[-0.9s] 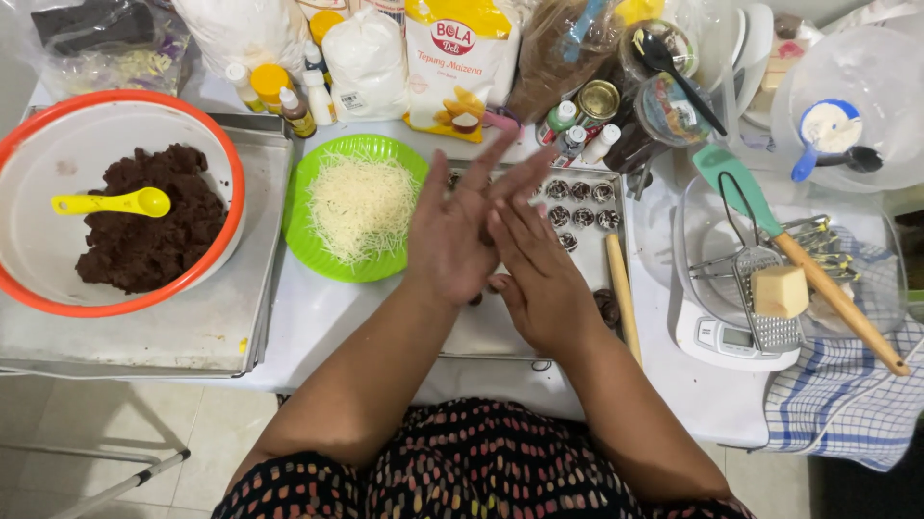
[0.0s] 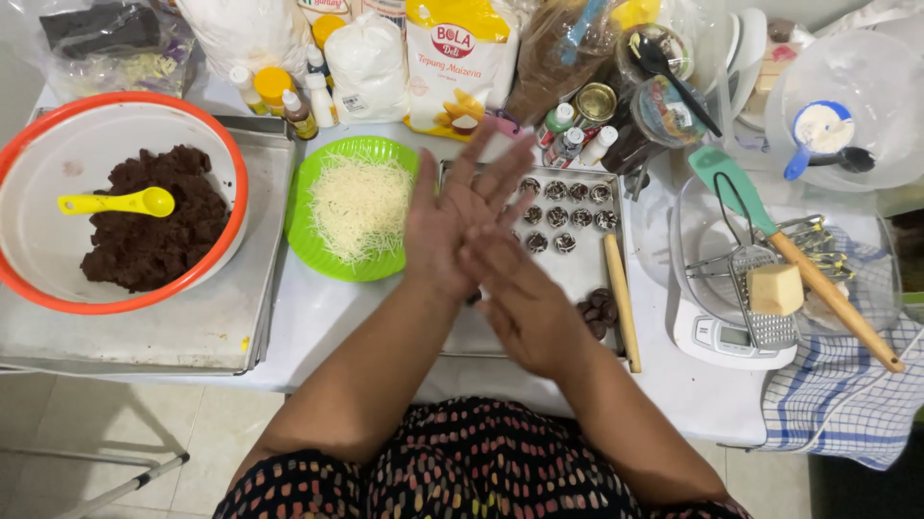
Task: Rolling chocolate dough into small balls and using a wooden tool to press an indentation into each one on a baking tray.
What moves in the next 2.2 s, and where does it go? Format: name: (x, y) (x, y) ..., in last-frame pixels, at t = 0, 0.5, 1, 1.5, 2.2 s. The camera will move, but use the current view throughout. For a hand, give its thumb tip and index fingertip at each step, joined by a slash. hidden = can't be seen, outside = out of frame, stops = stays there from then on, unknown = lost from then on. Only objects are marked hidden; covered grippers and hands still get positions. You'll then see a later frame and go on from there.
left hand: (416, 152)/(491, 122) (466, 175)/(541, 160) (441, 159)/(519, 133) (410, 152)/(483, 118) (447, 156)/(515, 132)
right hand: (476, 303)/(458, 254) (456, 306)/(444, 258) (484, 272)/(485, 213) (491, 281)/(490, 225) (492, 265)/(494, 207)

